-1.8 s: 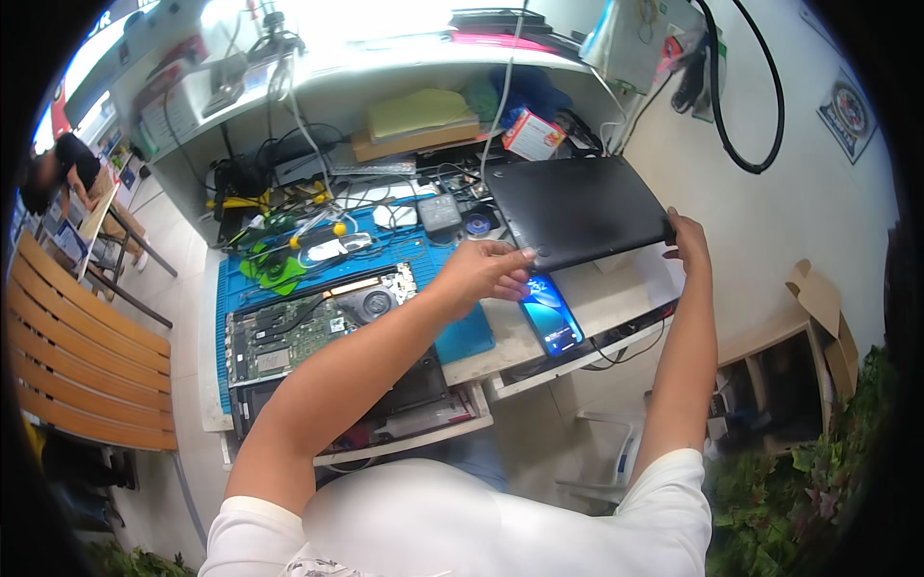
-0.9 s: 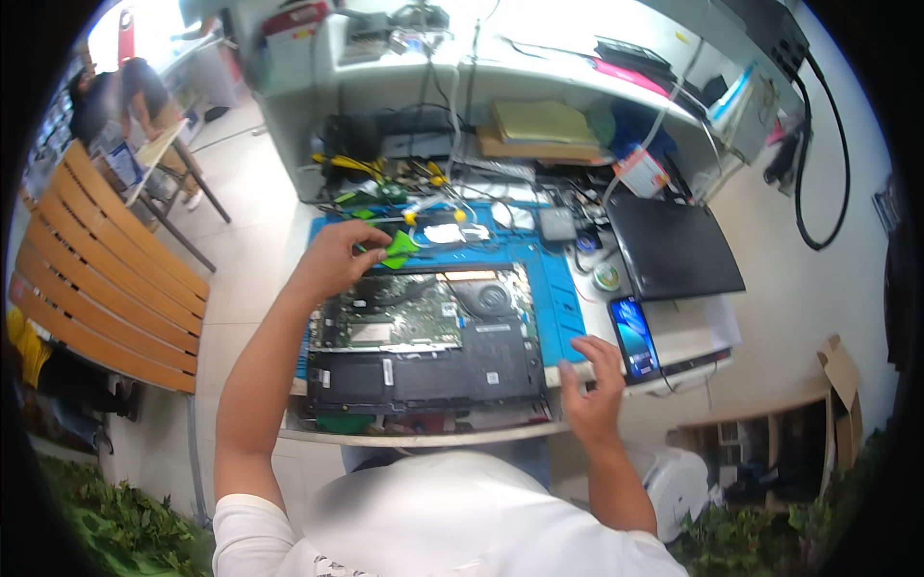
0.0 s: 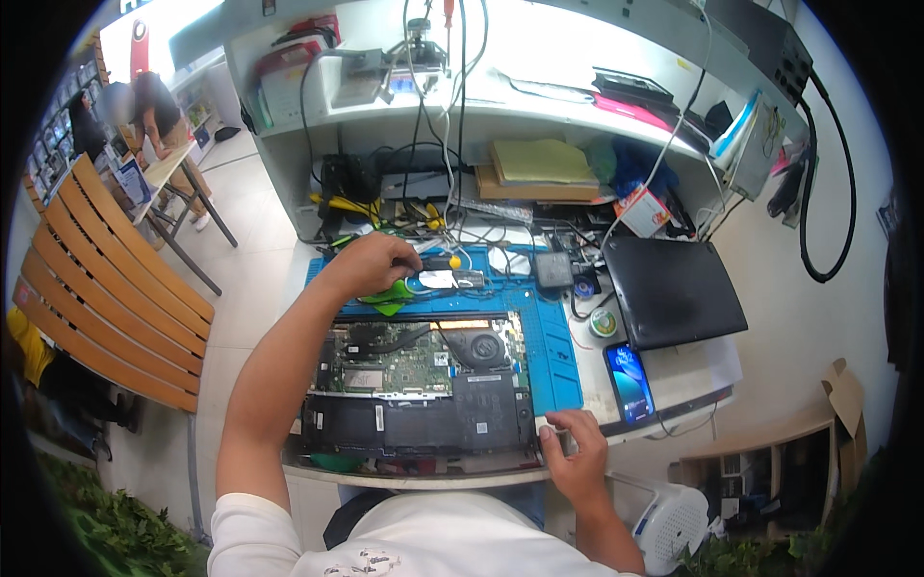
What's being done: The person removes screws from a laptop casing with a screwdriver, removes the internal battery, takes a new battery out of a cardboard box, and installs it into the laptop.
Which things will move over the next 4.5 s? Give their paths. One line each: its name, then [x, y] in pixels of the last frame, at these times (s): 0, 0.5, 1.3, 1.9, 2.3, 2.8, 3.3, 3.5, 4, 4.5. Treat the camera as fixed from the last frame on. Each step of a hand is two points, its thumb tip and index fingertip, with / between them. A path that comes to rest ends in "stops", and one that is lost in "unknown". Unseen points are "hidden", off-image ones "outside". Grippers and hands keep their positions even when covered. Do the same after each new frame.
yellow and black screwdriver: [430, 264] [431, 263] [318, 230] [222, 318] [245, 319] [363, 340] [401, 381] [404, 378] [394, 390] [393, 391]
left hand: [406, 275]/[415, 266] [409, 273]/[421, 254] [316, 248]/[318, 211] [234, 323]/[226, 276] [279, 331]/[192, 235] [374, 361]/[379, 303] [414, 398]/[401, 385] [413, 393]/[398, 382] [422, 413]/[428, 390] [417, 413]/[427, 387]
right hand: [548, 431]/[551, 418] [539, 430]/[542, 423] [493, 402]/[490, 390] [461, 402]/[457, 397] [463, 407]/[458, 399] [466, 393]/[466, 387] [448, 380]/[453, 378] [450, 384]/[450, 380] [453, 381]/[450, 381] [455, 400]/[444, 389]

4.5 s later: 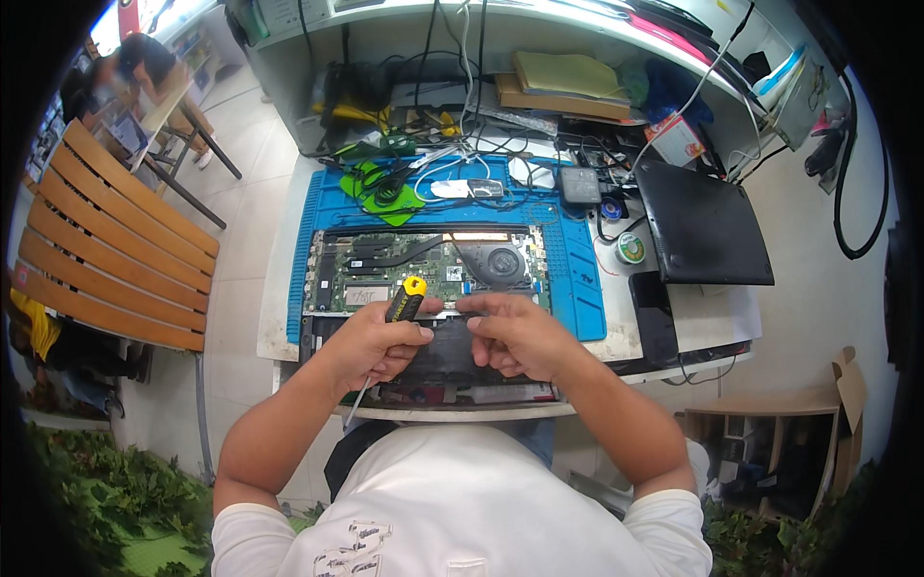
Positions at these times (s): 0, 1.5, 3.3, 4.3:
yellow and black screwdriver: [400, 312] [408, 318] [431, 381] [417, 380]
left hand: [426, 337]/[439, 309] [439, 342]/[445, 312] [422, 399]/[442, 323] [416, 395]/[428, 332]
right hand: [468, 324]/[457, 311] [471, 326]/[457, 312] [471, 369]/[464, 325] [465, 372]/[465, 325]

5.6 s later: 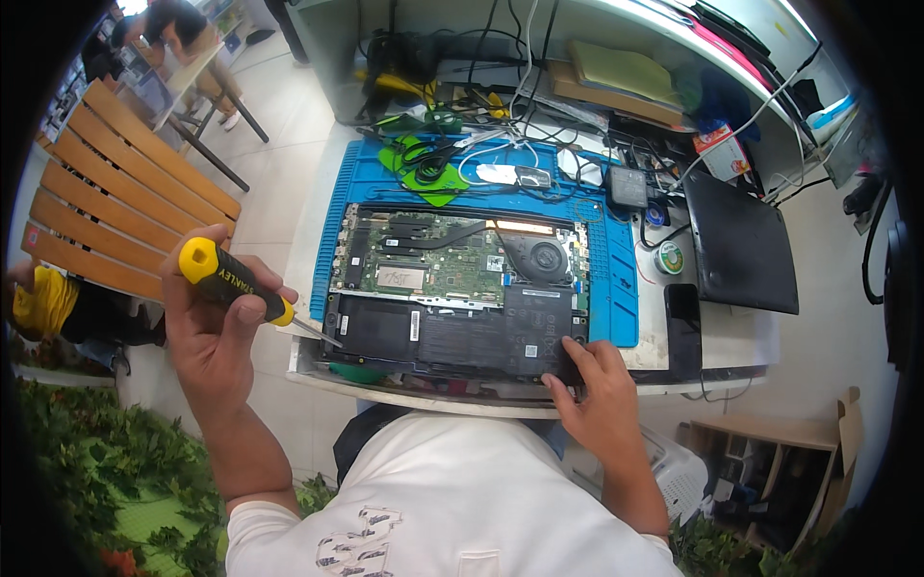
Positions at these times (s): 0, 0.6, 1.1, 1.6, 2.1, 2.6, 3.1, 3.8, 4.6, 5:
yellow and black screwdriver: [243, 287] [338, 283] [366, 247] [293, 209] [462, 234] [481, 236] [506, 248] [512, 237] [500, 231] [474, 225]
left hand: [265, 300]/[220, 225] [361, 290]/[298, 198] [406, 261]/[323, 171] [347, 220]/[248, 132] [495, 262]/[459, 171] [511, 264]/[489, 185] [533, 271]/[542, 204] [508, 296]/[510, 282] [503, 292]/[504, 271] [500, 286]/[497, 271]
right hand: [553, 379]/[571, 342] [557, 388]/[585, 349] [567, 376]/[585, 342] [564, 367]/[577, 332] [532, 344]/[540, 313] [547, 346]/[556, 316] [552, 289]/[576, 235] [480, 248]/[475, 209] [453, 233]/[461, 203] [523, 214]/[509, 204]

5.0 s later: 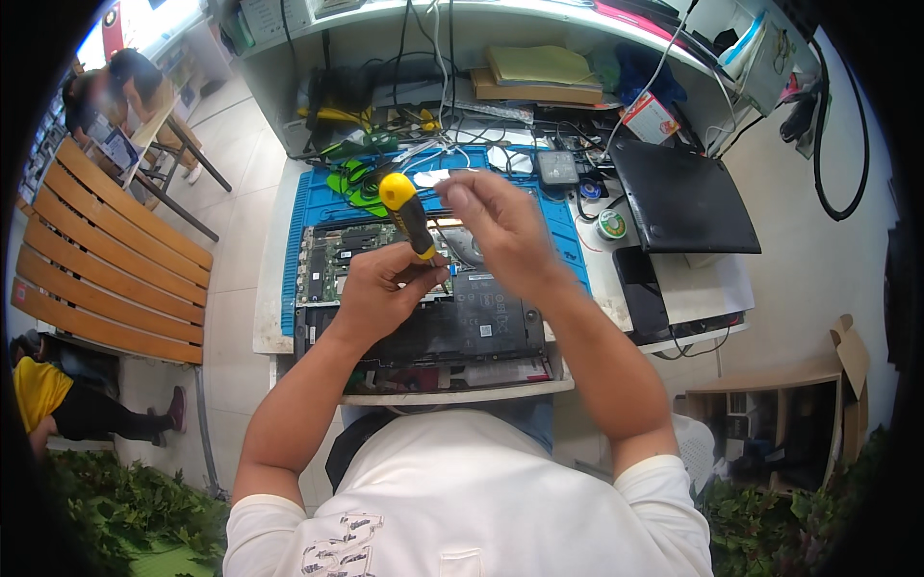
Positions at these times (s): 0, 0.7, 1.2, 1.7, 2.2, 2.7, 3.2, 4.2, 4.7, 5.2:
yellow and black screwdriver: [413, 224] [350, 202] [368, 230] [349, 237] [370, 230] [360, 226] [351, 228] [351, 240] [347, 238] [364, 243]
left hand: [446, 275]/[441, 262] [412, 256]/[409, 240] [401, 275]/[398, 259] [384, 281]/[379, 268] [393, 285]/[389, 272] [388, 287]/[382, 275] [391, 280]/[384, 267] [386, 283]/[379, 270] stops
right hand: [448, 201]/[438, 197] [541, 296]/[540, 287] [582, 304]/[581, 296] [502, 245]/[500, 221] [333, 248]/[322, 200] [312, 245]/[313, 208] [304, 239]/[308, 215] [415, 278]/[404, 272] [412, 299]/[404, 296] [366, 266]/[358, 208]

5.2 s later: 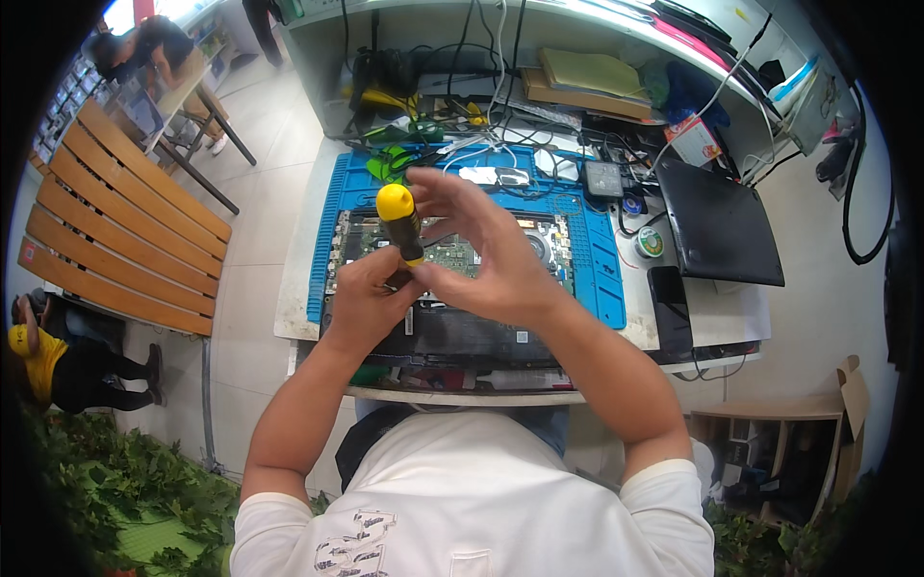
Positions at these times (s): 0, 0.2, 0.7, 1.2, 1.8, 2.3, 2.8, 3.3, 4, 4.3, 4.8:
yellow and black screwdriver: [404, 235] [409, 216] [415, 227] [397, 234] [340, 204] [272, 247] [223, 262] [228, 255] [349, 249] [394, 253] [341, 236]
left hand: [430, 281]/[418, 267] [432, 283]/[423, 267] [421, 279]/[418, 262] [424, 281]/[418, 266] [381, 261]/[374, 246] [316, 278]/[311, 266] [282, 289]/[281, 276] [287, 280]/[287, 266] [348, 301]/[346, 292] [382, 303]/[377, 289] [352, 289]/[347, 283]
right hand: [413, 262]/[410, 200] [372, 243]/[379, 175] [361, 238]/[363, 175] [410, 223]/[408, 202] [455, 302]/[458, 292] [623, 322]/[623, 312] [619, 324]/[618, 311] [624, 315]/[621, 303] [491, 305]/[488, 297] [453, 300]/[452, 295] [438, 300]/[439, 292]

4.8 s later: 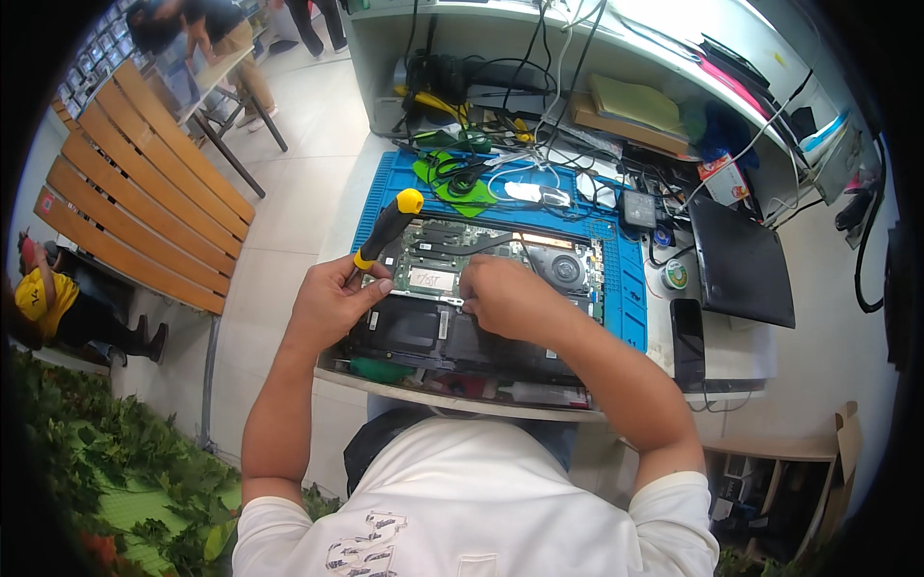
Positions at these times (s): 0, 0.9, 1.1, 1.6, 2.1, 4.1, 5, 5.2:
yellow and black screwdriver: [384, 232] [344, 213] [363, 225] [378, 232] [372, 214] [266, 228] [339, 201] [384, 226]
left hand: [389, 286]/[383, 280] [381, 264]/[388, 262] [396, 270]/[394, 257] [402, 276]/[399, 261] [407, 273]/[397, 264] [342, 263]/[338, 252] [330, 266]/[343, 252] [383, 283]/[385, 271]
right hand: [472, 308]/[473, 300] [476, 313]/[476, 299] [478, 313]/[478, 300] [397, 251]/[408, 197] [356, 224]/[348, 194] [467, 295]/[481, 293] [596, 319]/[597, 304] [510, 323]/[511, 308]

